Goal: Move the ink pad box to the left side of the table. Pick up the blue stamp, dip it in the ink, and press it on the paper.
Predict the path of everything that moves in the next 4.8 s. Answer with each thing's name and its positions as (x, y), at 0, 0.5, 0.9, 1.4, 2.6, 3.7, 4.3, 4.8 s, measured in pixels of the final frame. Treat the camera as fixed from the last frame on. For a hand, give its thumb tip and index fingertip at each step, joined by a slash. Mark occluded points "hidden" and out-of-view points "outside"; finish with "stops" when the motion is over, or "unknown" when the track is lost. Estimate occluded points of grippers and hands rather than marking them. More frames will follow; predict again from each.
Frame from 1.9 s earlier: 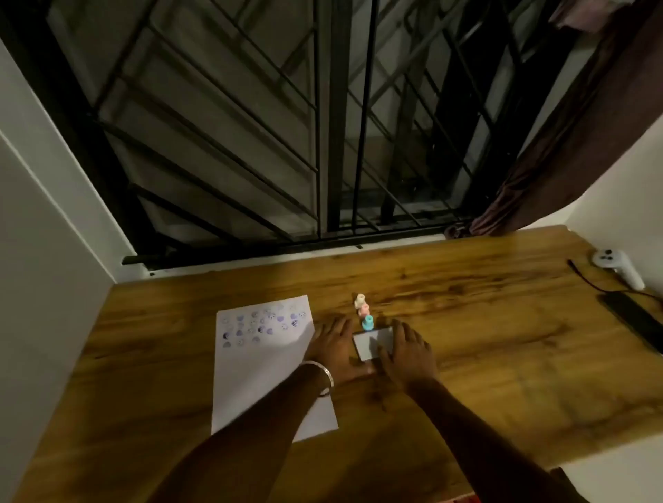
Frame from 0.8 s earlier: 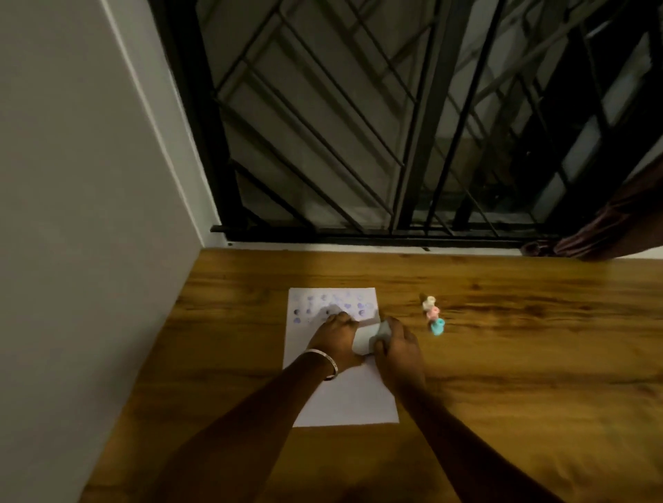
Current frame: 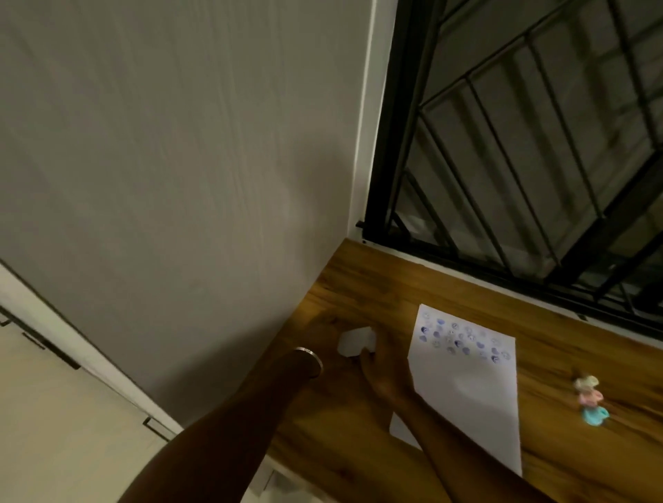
white ink pad lid: (356, 341) (356, 336) (356, 318) (352, 320) stops
small blue stamp: (595, 416) (595, 416) (595, 416) (595, 416) (595, 416) (459, 348) (352, 333) (358, 338)
left hand: (352, 348)/(347, 317) (350, 348)/(346, 328) (347, 313)/(339, 321) (339, 314)/(335, 316) (481, 355)/(480, 359) (460, 357)/(453, 352) (324, 320)/(317, 325) (336, 314)/(330, 318)
right hand: (363, 346)/(376, 323) (369, 339)/(372, 324) (374, 319)/(372, 312) (372, 314)/(372, 308) (542, 384)/(542, 379) (457, 346)/(456, 342) (347, 339)/(350, 329) (357, 341)/(357, 336)

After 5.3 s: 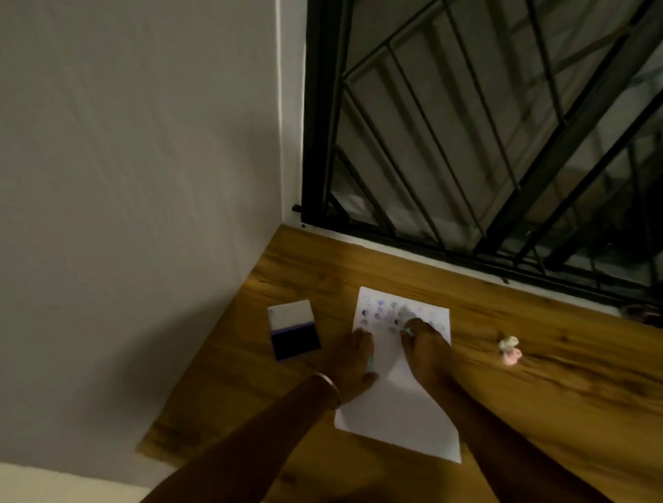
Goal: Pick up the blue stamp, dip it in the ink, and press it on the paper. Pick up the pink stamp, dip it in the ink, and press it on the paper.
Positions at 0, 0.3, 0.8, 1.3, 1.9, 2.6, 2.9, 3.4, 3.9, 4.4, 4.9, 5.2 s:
small blue stamp: (408, 332) (423, 338) (411, 338) (417, 336) (388, 340) (413, 352) (465, 359) (514, 373) stops
small pink stamp: (512, 357) (512, 357) (512, 357) (512, 357) (512, 357) (512, 357) (512, 357) (512, 357) (511, 358) (426, 332) (324, 315) (298, 317)
stamped white paper sheet: (400, 369) (414, 378) stops
left hand: (380, 369)/(371, 337) (406, 393)/(385, 347) (408, 397)/(385, 356) (379, 343)/(379, 350) (384, 333)/(391, 327) (413, 334)/(421, 333) (433, 345)/(437, 342) (432, 340)/(434, 342) (433, 337)/(437, 341) (415, 323)/(418, 325) (316, 305)/(324, 319) (250, 296)/(261, 311)
right hand: (404, 330)/(407, 323) (419, 337)/(421, 334) (409, 340)/(410, 333) (412, 335)/(414, 331) (385, 341)/(384, 332) (410, 357)/(414, 341) (462, 360)/(467, 347) (512, 370)/(528, 364) (512, 356)/(524, 351) (436, 327)/(432, 327) (323, 315)/(324, 315) (293, 324)/(295, 316)

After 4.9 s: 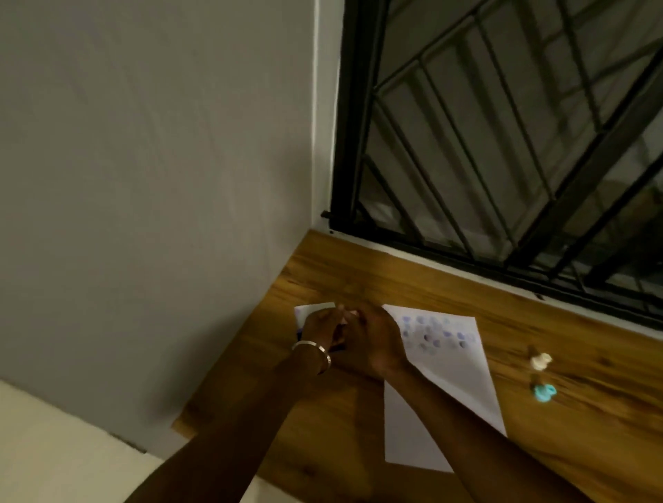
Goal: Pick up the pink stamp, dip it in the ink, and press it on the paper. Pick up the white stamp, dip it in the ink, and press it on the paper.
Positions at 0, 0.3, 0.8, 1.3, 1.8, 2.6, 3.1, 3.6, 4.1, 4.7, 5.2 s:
small pink stamp: (346, 316) (321, 318) (330, 324) (449, 351) (443, 348) (414, 348) (416, 361) (449, 372) (473, 380) (541, 409) (542, 410)
left hand: (339, 306)/(346, 320) (276, 294)/(287, 308) (289, 302)/(295, 315) (379, 324)/(388, 340) (384, 321)/(395, 336) (410, 345)/(416, 346) (418, 360)/(425, 365) (451, 368)/(454, 368) (453, 362)/(458, 371) (447, 353)/(448, 360) (437, 344)/(437, 350)
right hand: (345, 315)/(346, 315) (316, 323)/(318, 316) (322, 330)/(327, 329) (443, 349)/(446, 351) (441, 347)/(444, 343) (414, 346)/(409, 342) (415, 365)/(414, 356) (454, 372)/(448, 362) (471, 381)/(470, 372) (546, 404)/(554, 393) (541, 373)/(574, 370)

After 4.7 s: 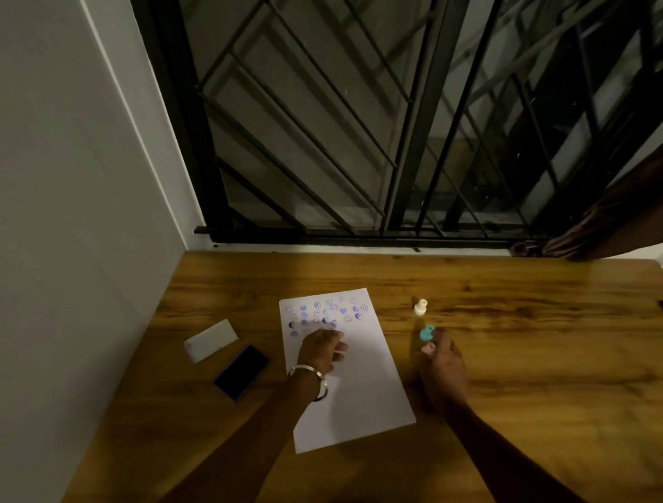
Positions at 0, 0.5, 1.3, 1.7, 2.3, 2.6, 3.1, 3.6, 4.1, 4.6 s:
small white stamp: (421, 307) (421, 307) (284, 326) (236, 334) (251, 354) (324, 329) (358, 316) (355, 322) (317, 349) (328, 350)
left hand: (341, 332)/(344, 338) (331, 328)/(333, 333) (277, 324)/(284, 327) (194, 339)/(205, 341) (185, 340)/(193, 340) (221, 331)/(233, 337) (294, 325)/(304, 331) (301, 330)/(307, 335) (311, 343)/(322, 349) (331, 353)/(337, 358)
right hand: (428, 344)/(433, 332) (420, 319)/(443, 306) (285, 317)/(281, 323) (225, 336)/(228, 336) (242, 354)/(244, 354) (314, 327)/(315, 326) (350, 318)/(354, 313) (350, 326)/(353, 318) (314, 360)/(311, 344) (330, 371)/(326, 347)

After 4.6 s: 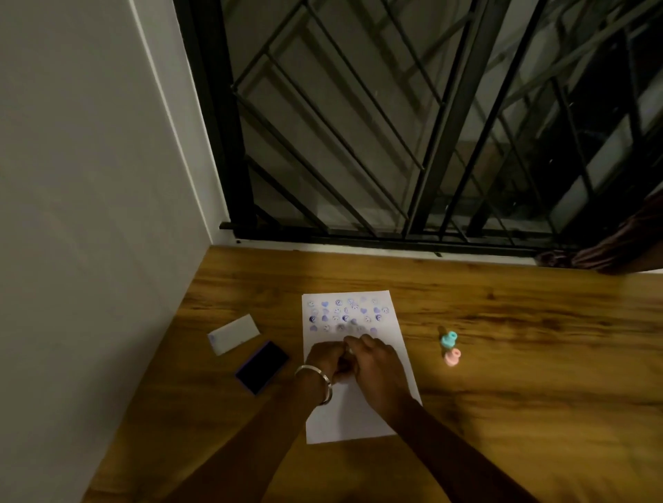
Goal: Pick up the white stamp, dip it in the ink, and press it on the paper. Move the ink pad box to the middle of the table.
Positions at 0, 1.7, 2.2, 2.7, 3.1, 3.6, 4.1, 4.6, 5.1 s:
white ink pad lid: (233, 334) (233, 334) (230, 335) (234, 335) (253, 347) (261, 366) stops
small white stamp: (348, 351) (444, 321) stops
left hand: (351, 354)/(358, 360) (290, 318)/(297, 330) (216, 336)/(206, 333) (213, 345)/(219, 345) (236, 359)/(246, 351) (273, 387)/(246, 356) (269, 387)/(244, 360) (265, 390)/(245, 361) (261, 389)/(244, 365)
right hand: (350, 372)/(347, 347) (370, 304)/(370, 285) (237, 332)/(240, 313) (251, 307)/(246, 316) (265, 326)/(260, 324) (277, 352)/(272, 343) (275, 356)/(275, 339) (272, 385)/(267, 343) (274, 383)/(261, 343)

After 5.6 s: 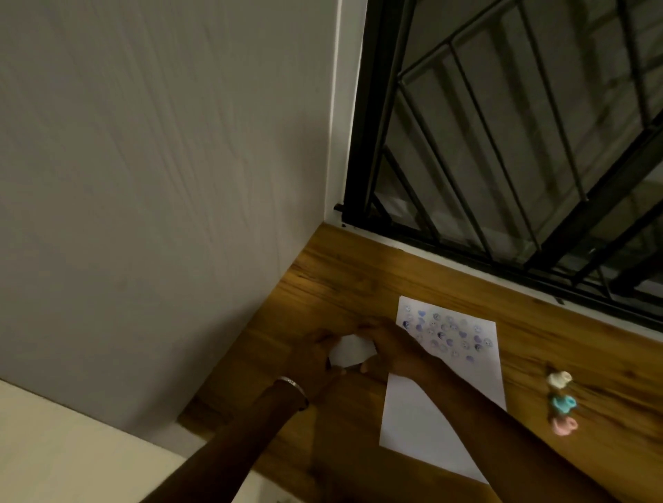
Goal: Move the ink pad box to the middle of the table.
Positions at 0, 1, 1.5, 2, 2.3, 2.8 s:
dark blue ink pad box: (352, 354) (408, 362) (547, 422) outside (661, 489) (661, 488)
white ink pad lid: (352, 351) (406, 358) (544, 418) outside stops
left hand: (344, 369)/(335, 336) (398, 373)/(393, 337) (527, 429)/(528, 392) (648, 490)/(644, 449) (644, 497)/(628, 449) (637, 470)/(631, 437)
right hand: (361, 370)/(355, 326) (406, 376)/(415, 335) (542, 442)/(554, 396) outside outside/(656, 458) outside

